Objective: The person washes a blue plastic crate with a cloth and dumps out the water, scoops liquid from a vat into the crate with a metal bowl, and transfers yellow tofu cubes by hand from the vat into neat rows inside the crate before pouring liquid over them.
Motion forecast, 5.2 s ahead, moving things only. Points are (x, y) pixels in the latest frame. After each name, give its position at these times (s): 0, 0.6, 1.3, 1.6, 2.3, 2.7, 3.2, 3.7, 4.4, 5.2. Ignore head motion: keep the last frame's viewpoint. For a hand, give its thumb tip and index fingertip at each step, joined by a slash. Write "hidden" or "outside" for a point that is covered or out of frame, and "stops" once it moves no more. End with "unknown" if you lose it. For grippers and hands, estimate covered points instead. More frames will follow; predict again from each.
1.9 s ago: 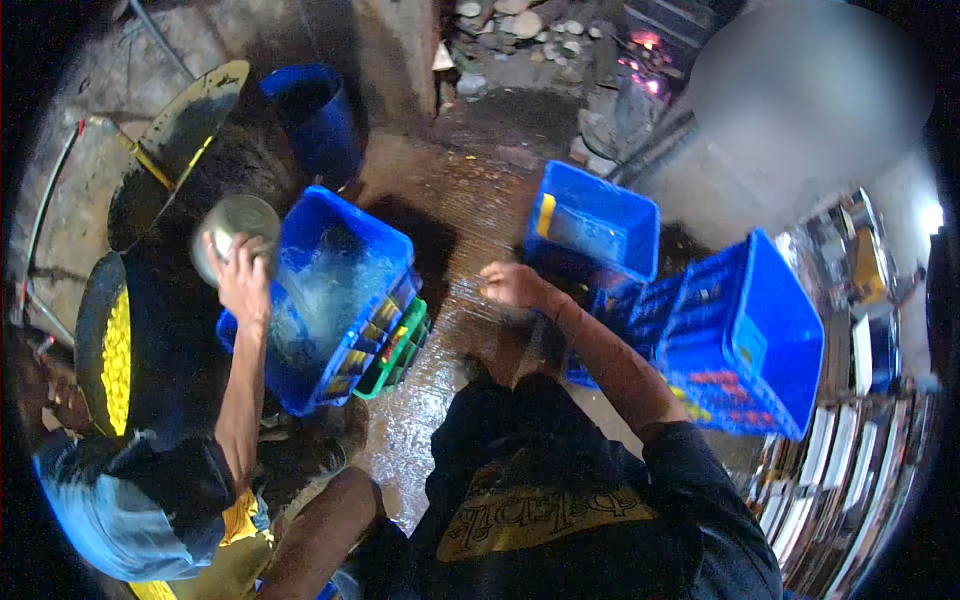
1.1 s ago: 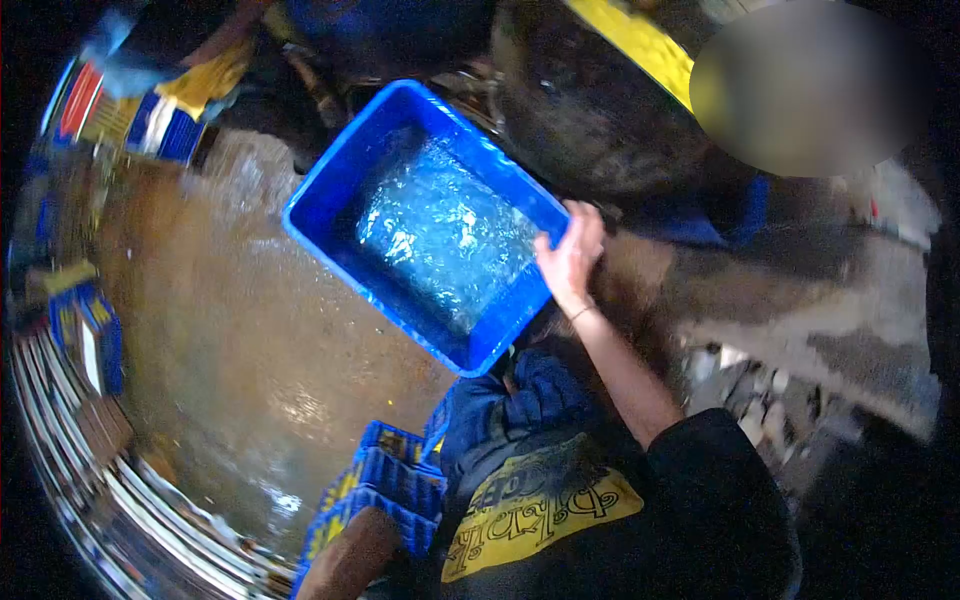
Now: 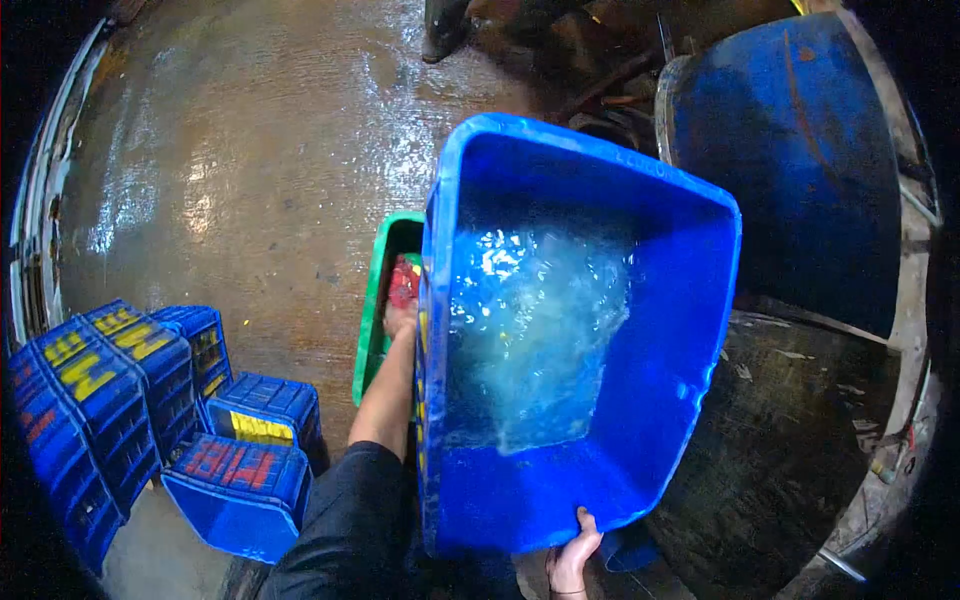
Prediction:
blue plastic crate: (567, 337) (593, 426) (580, 379) (584, 375) (582, 384) (581, 388) (586, 376) (583, 395) (578, 374) (584, 381)
red cloth: (403, 282) (296, 494) (530, 398) (471, 461) (569, 426) (596, 417) (543, 472) (610, 510) (460, 287) (761, 206)
left hand: (413, 295)/(394, 300) (287, 528)/(282, 490) (450, 400)/(423, 357) (451, 401)/(419, 359) (446, 397)/(414, 354) (446, 401)/(412, 359) (449, 400)/(417, 351) (452, 402)/(422, 356) (438, 390)/(427, 343) (451, 392)/(415, 337)
right hand: (580, 509)/(588, 494) (558, 589)/(601, 529) (532, 423)/(537, 378) (463, 480)/(465, 456) (548, 434)/(554, 426) (568, 433)/(574, 426) (533, 488)/(530, 475) (603, 524)/(605, 519) (460, 314)/(456, 276) (762, 208)/(763, 208)

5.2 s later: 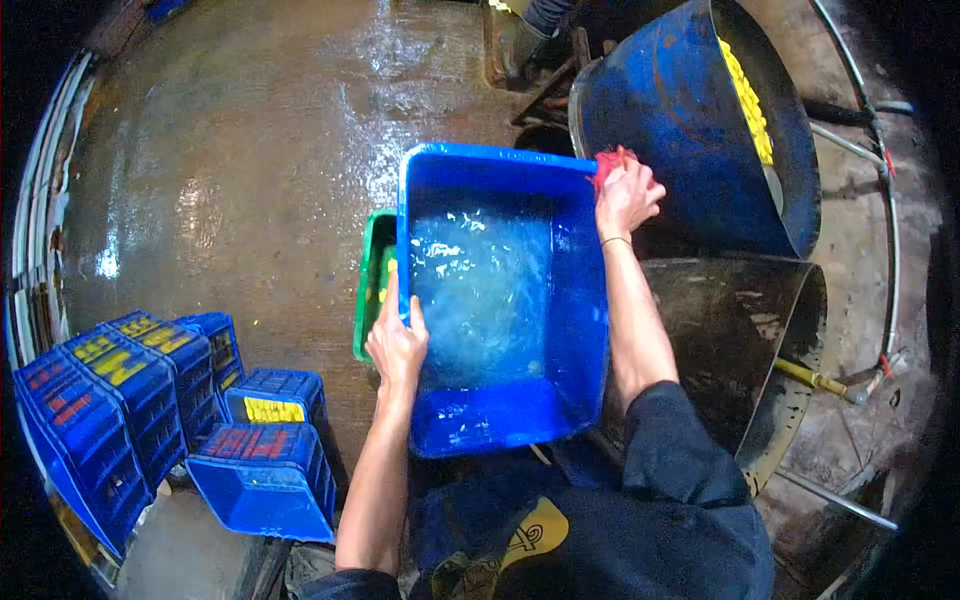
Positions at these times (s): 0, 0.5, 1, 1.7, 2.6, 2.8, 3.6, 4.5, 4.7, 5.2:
blue plastic crate: (502, 297) (508, 299) (504, 298) (496, 304) (468, 303) (388, 315) (442, 362) (500, 315) stops
red cloth: (612, 165) (589, 227) (559, 357) (404, 305) hidden hidden (313, 406) hidden hidden hidden
left hand: (412, 298)/(390, 266) (415, 302)/(393, 271) (412, 306)/(390, 272) (410, 342)/(369, 319) (361, 357)/(354, 345) (330, 374)/(347, 375) (362, 388)/(392, 391) (725, 522)/(752, 519) (768, 469)/(782, 461) (731, 516)/(724, 491)
right hand: (624, 168)/(630, 168) (570, 229)/(573, 215) (537, 375)/(544, 371) (374, 305)/(376, 271) (592, 448)/(592, 423) (358, 558)/(377, 522) unknown

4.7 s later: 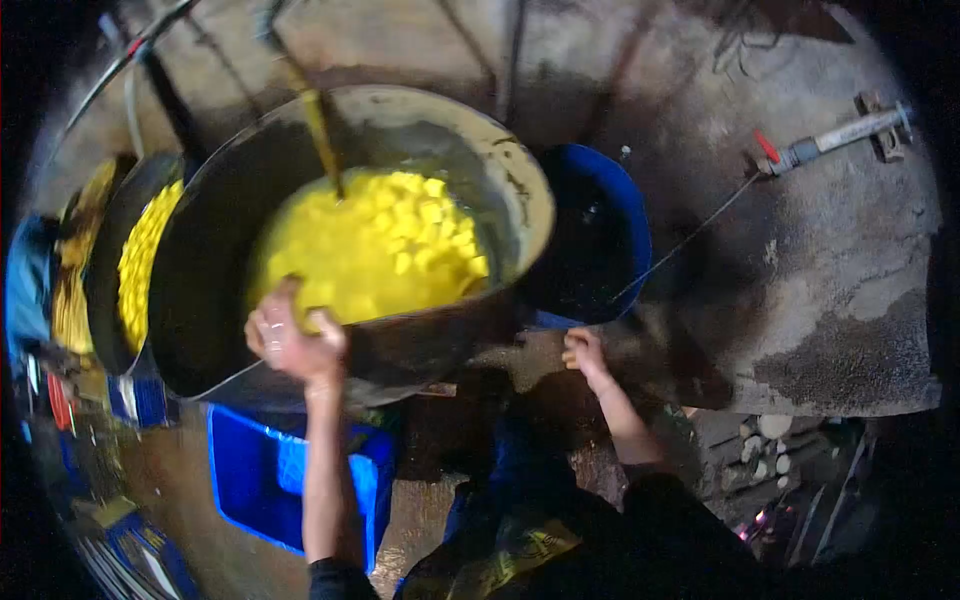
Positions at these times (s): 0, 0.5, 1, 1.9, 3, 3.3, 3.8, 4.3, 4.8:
metal bowl: (184, 229) (184, 229) (184, 229) (184, 229) (184, 229) (191, 226) (199, 217) (195, 212) (118, 200)
left hand: (311, 310)/(295, 283) (359, 402)/(340, 395) (359, 410)/(340, 396) (370, 483)/(344, 452) (112, 283)/(111, 282) (179, 252)/(183, 259) (177, 220)/(192, 224) (182, 227)/(183, 235) (106, 219)/(110, 212)
right hand: (568, 342)/(568, 333) (533, 293)/(530, 296) (578, 234)/(572, 230) (441, 322)/(449, 304) (493, 210)/(527, 189) (495, 199)/(530, 170) (542, 208)/(568, 197) (521, 215)/(556, 186) (491, 208)/(514, 163)

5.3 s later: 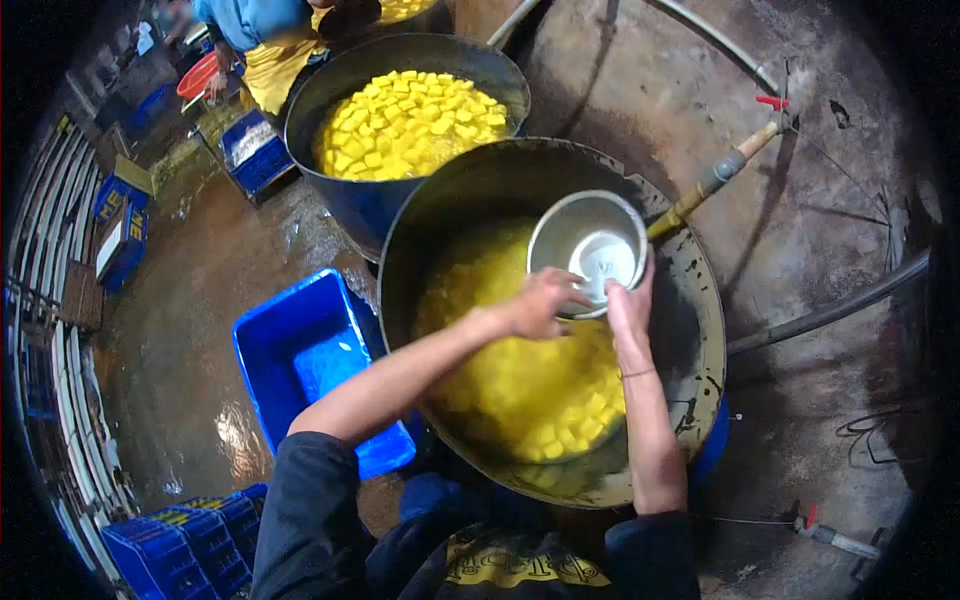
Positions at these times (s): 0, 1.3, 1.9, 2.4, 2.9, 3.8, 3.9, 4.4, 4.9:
metal bowl: (588, 252) (523, 458) (565, 324) (538, 326) (545, 332) (559, 328) (553, 329) (544, 329) (544, 343)
left hand: (565, 323)/(589, 295) (638, 525)/(611, 511) (536, 344)/(525, 319) (507, 348)/(499, 322) (599, 475)/(580, 465) (524, 332)/(507, 307) (519, 338)/(504, 316) (518, 365)/(508, 350) (633, 495)/(612, 474)
right hand: (608, 276)/(649, 245) (584, 456)/(570, 397) (576, 334)/(586, 282) (560, 325)/(561, 287) (598, 342)/(589, 333) (568, 333)/(578, 286) (569, 328)/(572, 287) (568, 318)/(561, 287) (606, 344)/(597, 335)

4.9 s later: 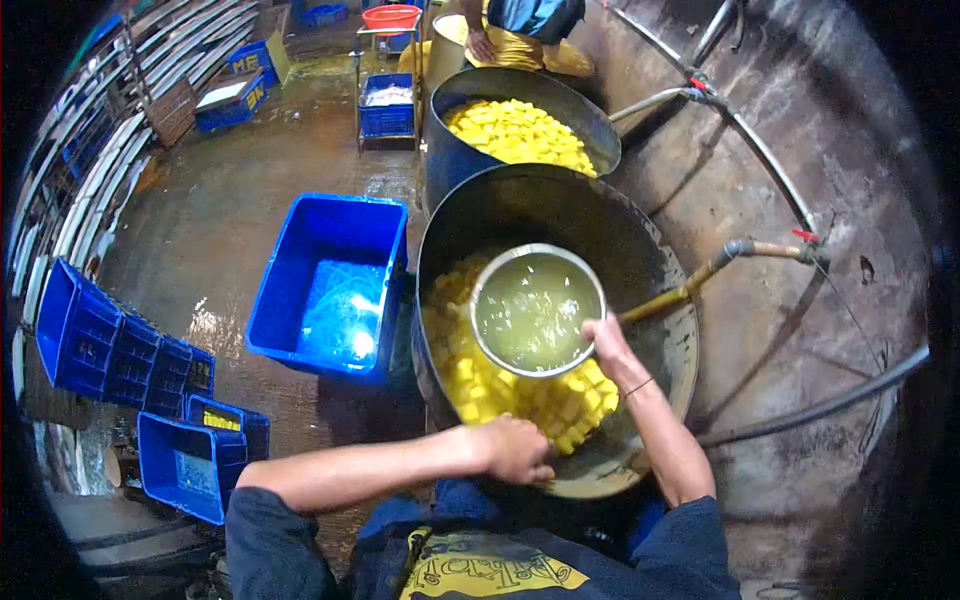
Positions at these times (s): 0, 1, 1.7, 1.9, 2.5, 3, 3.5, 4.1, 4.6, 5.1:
metal bowl: (537, 310) (540, 333) (536, 338) (540, 319) (533, 278) (542, 333) (533, 338) (538, 313) (222, 424) hidden
left hand: (547, 475)/(536, 453) (503, 349)/(503, 327) (505, 347)/(498, 343) (524, 433)/(505, 420) (522, 488)/(514, 471) (509, 345)/(509, 320) (502, 356)/(502, 328) (523, 433)/(508, 421) (482, 496)/(496, 484) (553, 378)/(546, 367)
right hand: (585, 334)/(581, 325) (554, 338)/(572, 313) (571, 343)/(567, 339) (578, 339)/(571, 331) (535, 333)/(581, 267) (555, 335)/(576, 314) (555, 339)/(566, 319) (579, 325)/(575, 327) (265, 473)/(252, 439) (649, 514)/(688, 520)

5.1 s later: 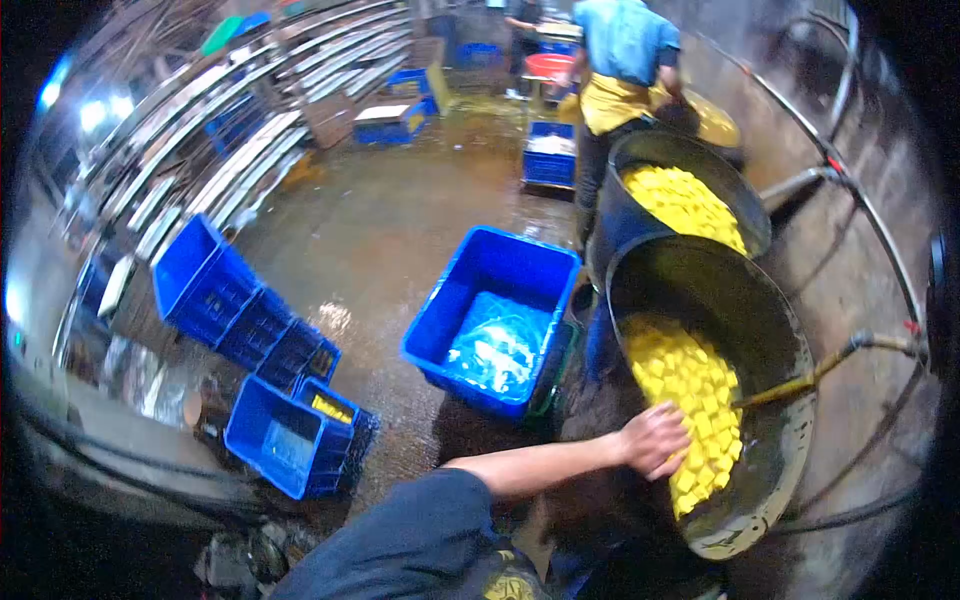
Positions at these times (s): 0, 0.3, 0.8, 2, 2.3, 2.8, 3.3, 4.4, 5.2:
handful of yellow tofu cubes: hidden hidden hidden hidden (688, 382) (703, 380) (742, 280) (496, 355) (620, 275)
left hand: (700, 438)/(697, 428) (641, 455)/(634, 447) (625, 404)/(622, 395) (665, 400)/(669, 395) (685, 382)/(684, 383) (695, 373)/(701, 378) (734, 271)/(745, 274) (489, 328)/(498, 352) (702, 281)/(704, 279)
right hand: (734, 581)/(760, 595) (615, 509)/(661, 479) (619, 452)/(622, 464) (697, 385)/(697, 387) (699, 387)/(701, 388) (711, 368)/(717, 368) (660, 375)/(667, 367) (488, 346)/(498, 352) (676, 352)/(681, 350)

